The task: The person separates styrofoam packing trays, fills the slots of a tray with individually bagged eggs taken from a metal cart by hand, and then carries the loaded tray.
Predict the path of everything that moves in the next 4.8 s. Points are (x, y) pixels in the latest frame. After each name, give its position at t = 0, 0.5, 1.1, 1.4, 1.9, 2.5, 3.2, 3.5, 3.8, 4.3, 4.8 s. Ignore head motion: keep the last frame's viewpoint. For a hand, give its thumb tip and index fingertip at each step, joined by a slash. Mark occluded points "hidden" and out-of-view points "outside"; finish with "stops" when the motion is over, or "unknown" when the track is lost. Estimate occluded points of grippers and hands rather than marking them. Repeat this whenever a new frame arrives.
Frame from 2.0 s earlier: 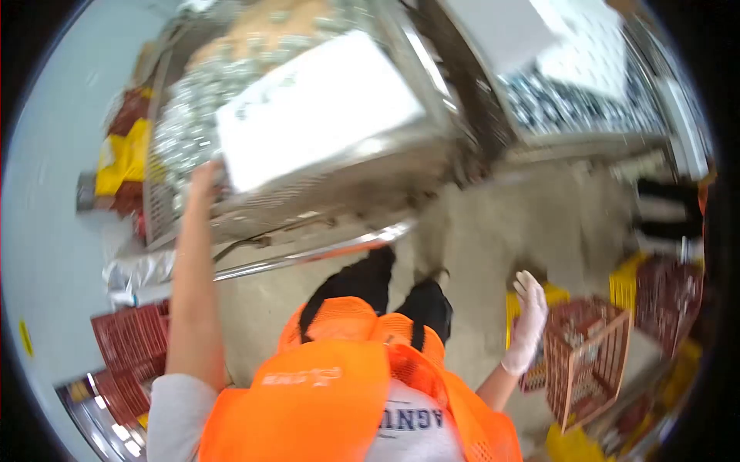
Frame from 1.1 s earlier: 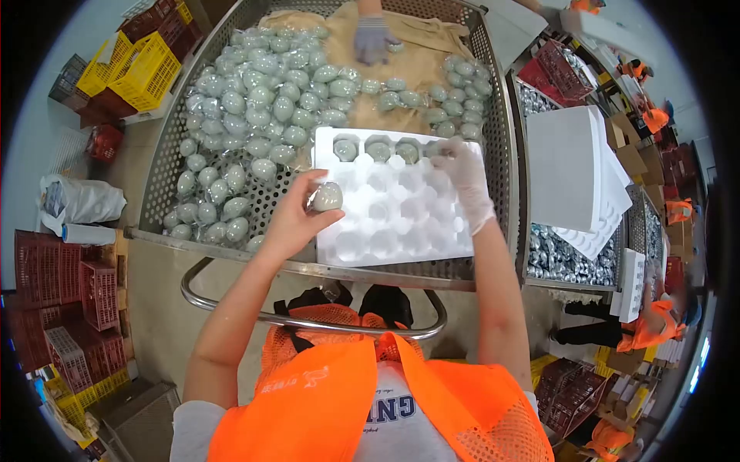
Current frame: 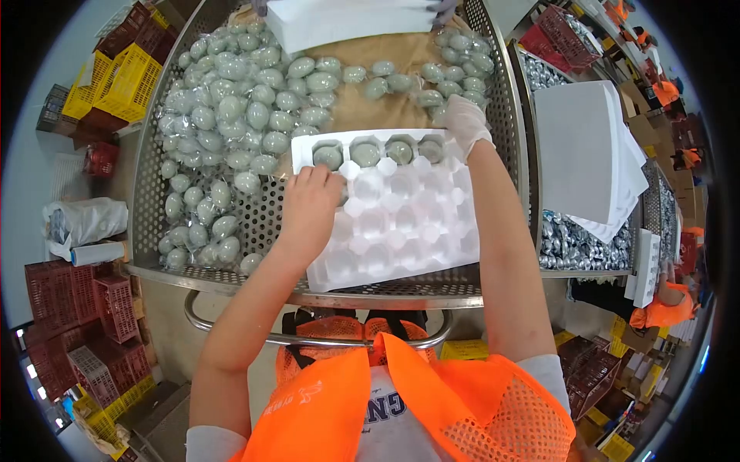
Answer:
bagged egg: (442, 115) (466, 179) (437, 182) stops
bagged egg: hidden hidden hidden (421, 97) (475, 141) (468, 144) (461, 148) stops
bagged egg: hidden hidden hidden hidden (378, 84) (370, 74) (370, 150) (370, 188) stops
bagged egg: hidden hidden hidden hidden (403, 82) (397, 78) (403, 183) stops
bagged egg: hidden hidden hidden hidden hidden hidden hidden hidden (317, 81) (464, 177) (465, 179)
left hand: (335, 201)/(340, 183) (418, 169)/(427, 147) (432, 149)/(436, 146) (429, 153)/(431, 146) (376, 101)/(373, 78) (373, 84)/(364, 69) (369, 203)/(371, 182) (271, 137)/(276, 117) (277, 155)/(281, 131) (288, 151)/(281, 133) (296, 138)/(292, 126)
right hand: (439, 116)/(450, 107) (470, 178)/(472, 162) (459, 137)/(461, 135) (428, 103)/(429, 95) (473, 146)/(470, 130) (406, 87)/(405, 77) (413, 184)/(408, 170) (387, 144)/(393, 137) (316, 94)/(315, 77) (469, 176)/(475, 169) (431, 159)/(430, 150)

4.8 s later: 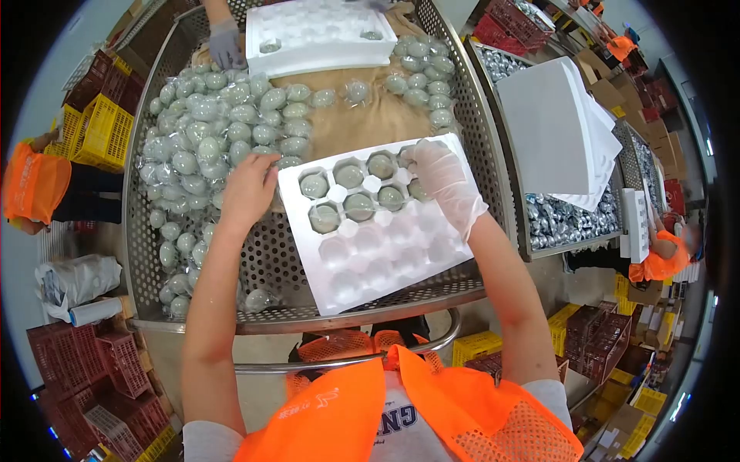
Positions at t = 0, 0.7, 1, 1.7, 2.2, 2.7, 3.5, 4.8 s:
white styrofoam egg tray: (379, 222) (384, 210) (395, 216) (563, 350) (618, 282) (625, 251) (632, 217) (638, 215)
dimpled styrofoam lid: hidden (594, 173) (594, 173) (594, 173) (594, 173) (594, 173) (594, 173) (588, 157)
bagged egg: (324, 217) (312, 198) (300, 220) (578, 335) (645, 255) (642, 221) hidden hidden
bagged egg: (409, 158) (412, 154) (484, 206) (603, 327) (640, 312) (649, 270) hidden hidden
bagged egg: (420, 189) (419, 187) (484, 239) (593, 354) (628, 318) (640, 275) hidden hidden
bagged egg: (439, 154) (441, 156) (511, 213) (611, 338) (635, 326) (648, 282) hidden hidden
bagged egg: (358, 207) (344, 192) (410, 229) (567, 330) (634, 275) (637, 239) hidden hidden
bagged egg: (391, 198) (383, 190) (449, 235) (580, 343) (631, 298) (639, 258) hidden hidden
bagged egg: (446, 182) (447, 184) (506, 239) (595, 355) (625, 334) (640, 289) hidden hidden
left hand: (281, 171)/(274, 160) (298, 232)/(308, 225) (263, 254)/(300, 230) (514, 356)/(517, 317) (586, 282)/(580, 280) (578, 261)/(582, 240) (587, 244)/(581, 230) (581, 224)/(578, 214)
right hand: (412, 169)/(408, 160) (448, 175)/(450, 178) (501, 169)/(475, 159) (602, 383)/(590, 363) (620, 350)/(615, 335) (640, 302)/(633, 291) (648, 242)/(651, 244) (618, 166)/(618, 158)

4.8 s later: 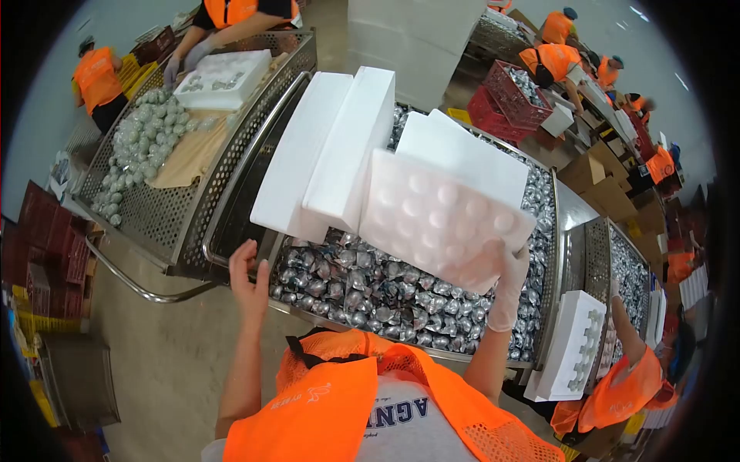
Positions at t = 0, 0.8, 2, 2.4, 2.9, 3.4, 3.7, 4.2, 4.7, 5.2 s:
dimpled styrofoam lid: (442, 222) (426, 277) (566, 241) (399, 201) (247, 253) (259, 250) (243, 259) (211, 296) (168, 297) (143, 225)
white styrofoam egg tray: (353, 148) (353, 148) (353, 148) (353, 148) (353, 148) (353, 148) (353, 148) (353, 148) (402, 168) (513, 230)
white styrofoam packing tray: (480, 150) (480, 150) (480, 150) (480, 150) (467, 174) (551, 165) (522, 204) (517, 213) stops
left hand: (266, 265)/(255, 246) (292, 264)/(283, 225) (271, 236)/(261, 228) (371, 290)/(349, 261) (243, 339)/(247, 305) (247, 336)/(252, 308) (231, 346)/(235, 322) (206, 375)/(206, 351) (144, 355)/(151, 339) (97, 272)/(107, 260)
right hand: (500, 243)/(508, 232) (483, 291)/(496, 283) (538, 278)/(535, 265) (531, 251)/(523, 244) (514, 215)/(505, 214) (558, 223)/(584, 216) (539, 254)/(530, 255) (372, 247)/(394, 199) (432, 216)/(456, 180) (541, 329)/(542, 306)

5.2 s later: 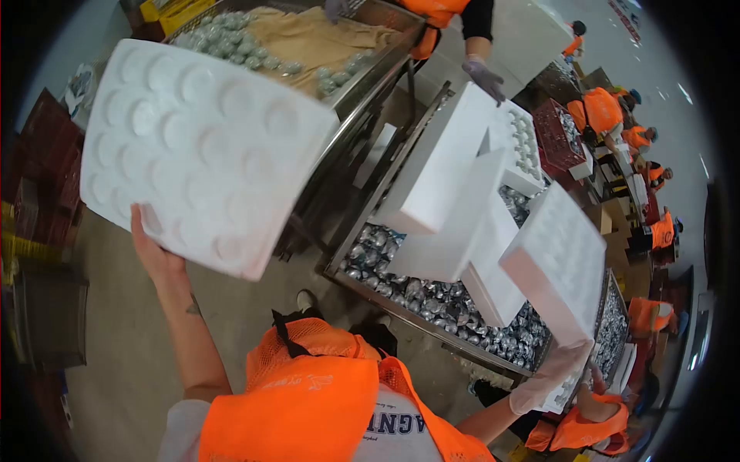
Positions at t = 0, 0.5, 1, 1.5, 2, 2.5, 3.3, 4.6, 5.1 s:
dimpled styrofoam lid: (202, 156) (167, 193) (152, 205) (148, 217) (98, 389) (137, 301) (270, 149) (150, 138) (150, 138)
white styrofoam egg tray: (557, 260) (530, 252) (555, 159) (336, 92) (84, 249) (70, 176) (208, 137) (209, 125) (209, 125)
bagged egg: hidden hidden hidden hidden hidden hidden hidden (186, 81) (186, 54)
bagged egg: hidden hidden hidden hidden hidden hidden hidden (214, 75) (222, 42)
left hand: (137, 205)/(152, 190) (123, 241)/(134, 230) (111, 260)/(122, 241) (105, 275)/(120, 253) (90, 241)/(107, 227) (57, 191)/(76, 180) (151, 118)/(159, 128) (187, 95)/(194, 82) (190, 58)/(203, 62)
right hand: (585, 337)/(582, 322) (538, 316)/(525, 320) (593, 249)/(592, 242) (466, 100)/(434, 97) (137, 206)/(132, 211) (111, 204)/(119, 193) (189, 163)/(229, 139) (216, 86)/(218, 84) (234, 46)/(237, 43)

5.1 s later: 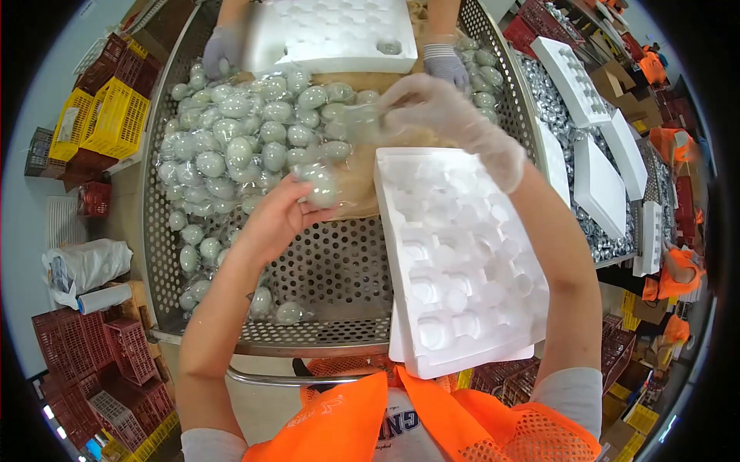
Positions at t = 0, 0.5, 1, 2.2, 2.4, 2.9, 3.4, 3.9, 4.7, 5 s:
bagged egg: (318, 185) (364, 181) (400, 178) stops
bagged egg: (364, 121) (434, 174) stops
bagged egg: hidden hidden (471, 143) (446, 196) (442, 204) stops
bagged egg: hidden hidden hidden (288, 150) (342, 189) (417, 244) stops
bagged egg: hidden hidden hidden (349, 123) (373, 116) (385, 144) (396, 175) (408, 207) stops
bagged egg: hidden hidden hidden hidden hidden hidden (309, 111) (459, 204) (454, 238) (454, 238)
bagged egg: hidden hidden hidden hidden hidden hidden hidden (307, 182) (386, 249) (427, 284)
bagged egg: hidden hidden hidden hidden hidden hidden hidden (363, 103) (381, 93) (388, 89)
left hand: (312, 181)/(324, 169) (406, 186)/(406, 162) (396, 184)/(392, 170) (297, 163)/(291, 135) (340, 198)/(344, 165) (413, 262)/(423, 226) (413, 268)/(418, 243) (299, 191)/(305, 166) (425, 314)/(434, 292) (335, 169)/(353, 149)
right hand: (392, 121)/(384, 111) (459, 178)/(452, 165) (473, 156)/(468, 140) (355, 144)/(347, 129) (376, 140)/(368, 110) (415, 189)/(414, 184) (314, 100)/(312, 96) (464, 213)/(450, 193) (363, 108)/(365, 97) (379, 106)/(381, 95)

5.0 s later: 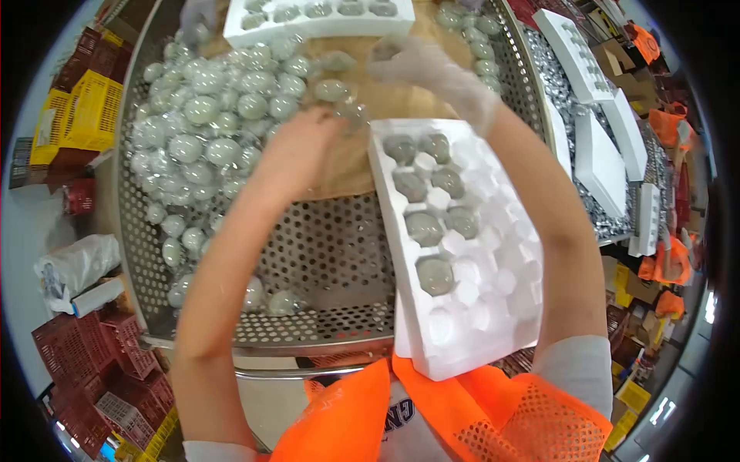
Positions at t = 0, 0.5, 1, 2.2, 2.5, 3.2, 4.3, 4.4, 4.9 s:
dimpled styrofoam lid: (402, 335) (402, 335) hidden (524, 344) (507, 339) hidden hidden hidden hidden
white styrofoam egg tray: (460, 243) (460, 243) (460, 243) (485, 253) (477, 253) (604, 302) (650, 269) (653, 262) (651, 233)
bagged egg: (400, 149) (400, 149) (400, 149) (423, 161) (432, 158) (660, 262) (646, 229) (652, 224) (646, 205)
bagged egg: (435, 147) (435, 147) (435, 147) (453, 155) (466, 159) (660, 260) (651, 234) (656, 230) (649, 208)
bagged egg: (447, 182) (447, 182) (447, 182) (448, 181) (454, 182) (628, 286) (642, 248) (648, 243) (645, 219)
bagged egg: (423, 228) (423, 228) (423, 228) (413, 224) (401, 212) (575, 316) (632, 263) (640, 255) (640, 229)
bagged egg: (410, 186) (410, 186) (410, 186) (418, 192) (425, 189) (631, 302) (639, 244) (646, 239) (643, 216)
bagged egg: (461, 222) (461, 222) (461, 222) (458, 219) (446, 211) (582, 305) (646, 268) (652, 260) (648, 232)
bagged egg: (435, 275) (435, 275) (435, 275) (434, 276) (413, 265) (561, 365) (640, 282) (646, 272) (645, 242)
bagged egg: (387, 52) (485, 268) (487, 270) (482, 268) (466, 263) (584, 362) (647, 284) (651, 275) (650, 244)
bagged egg: (350, 115) (362, 113) (448, 334) (441, 324) (426, 320) (570, 408) (639, 299) (643, 287) (643, 254)
bagged egg: (397, 62) (397, 62) (389, 61) (497, 315) (480, 314) (584, 397) (648, 298) (652, 288) (650, 255)
left hand: (326, 144)/(345, 120) (360, 125)/(355, 94) (437, 352)/(456, 310) (394, 177)/(393, 172) (433, 249)/(445, 252) (589, 379)/(589, 349) (641, 285)/(639, 265) (644, 268)/(638, 250) (646, 186)/(635, 181)
right hand: (375, 71)/(377, 60) (482, 251)/(469, 224) (392, 72)/(385, 65) (570, 282)/(570, 253) (572, 295)/(543, 286) (610, 389)/(604, 360) (650, 304)/(646, 294) (653, 293)/(650, 284) (653, 258)/(648, 251)

